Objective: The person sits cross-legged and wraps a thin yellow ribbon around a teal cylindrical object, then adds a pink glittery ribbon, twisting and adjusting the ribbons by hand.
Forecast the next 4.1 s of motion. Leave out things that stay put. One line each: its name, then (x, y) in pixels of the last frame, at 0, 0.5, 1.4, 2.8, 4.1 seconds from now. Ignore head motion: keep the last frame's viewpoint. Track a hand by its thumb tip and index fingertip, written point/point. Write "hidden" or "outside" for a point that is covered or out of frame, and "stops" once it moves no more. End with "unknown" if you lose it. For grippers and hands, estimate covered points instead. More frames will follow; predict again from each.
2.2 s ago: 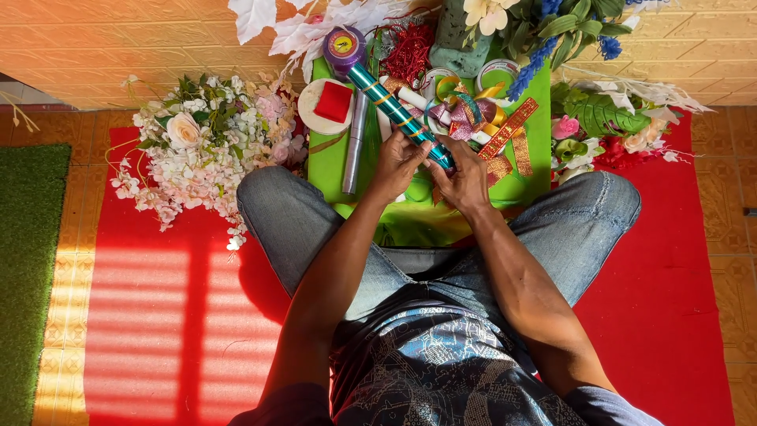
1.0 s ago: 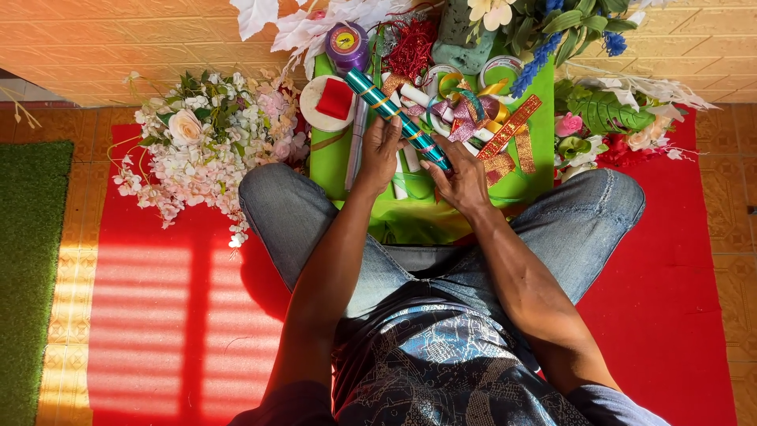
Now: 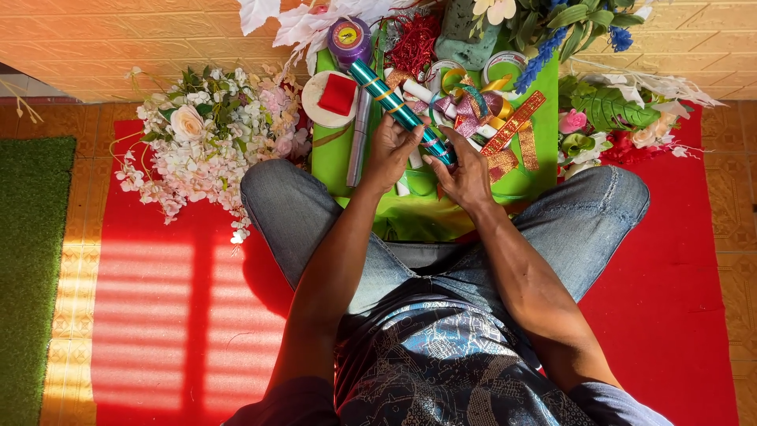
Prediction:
left hand: (421, 128)/(414, 103) (412, 122)/(417, 108) stops

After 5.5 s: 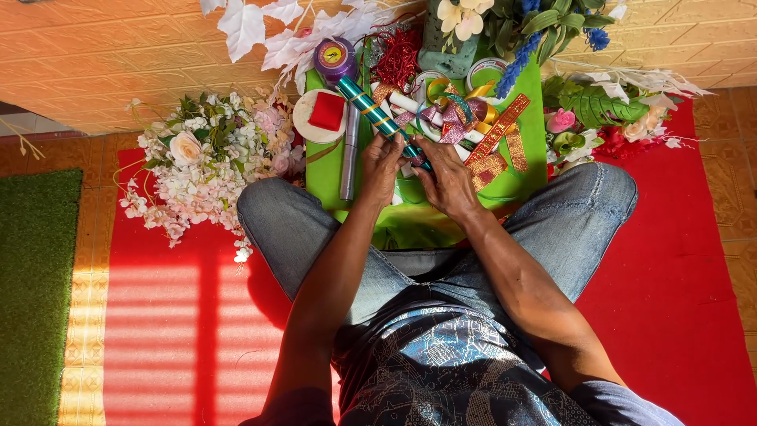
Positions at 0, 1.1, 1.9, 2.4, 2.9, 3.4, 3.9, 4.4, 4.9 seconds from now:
left hand: (400, 136)/(402, 126) (400, 138)/(399, 137) (403, 136)/(405, 134) (411, 139)/(403, 143) (408, 138)/(404, 144) (407, 134)/(408, 136) (411, 139)/(412, 132) (407, 140)/(406, 127) (394, 134)/(400, 122)
right hand: (414, 166)/(416, 135) (417, 165)/(419, 134) (419, 164)/(425, 131) (419, 165)/(422, 137) (419, 163)/(427, 133) (418, 164)/(426, 133) (419, 165)/(427, 134) (418, 165)/(433, 130) (423, 160)/(440, 125)

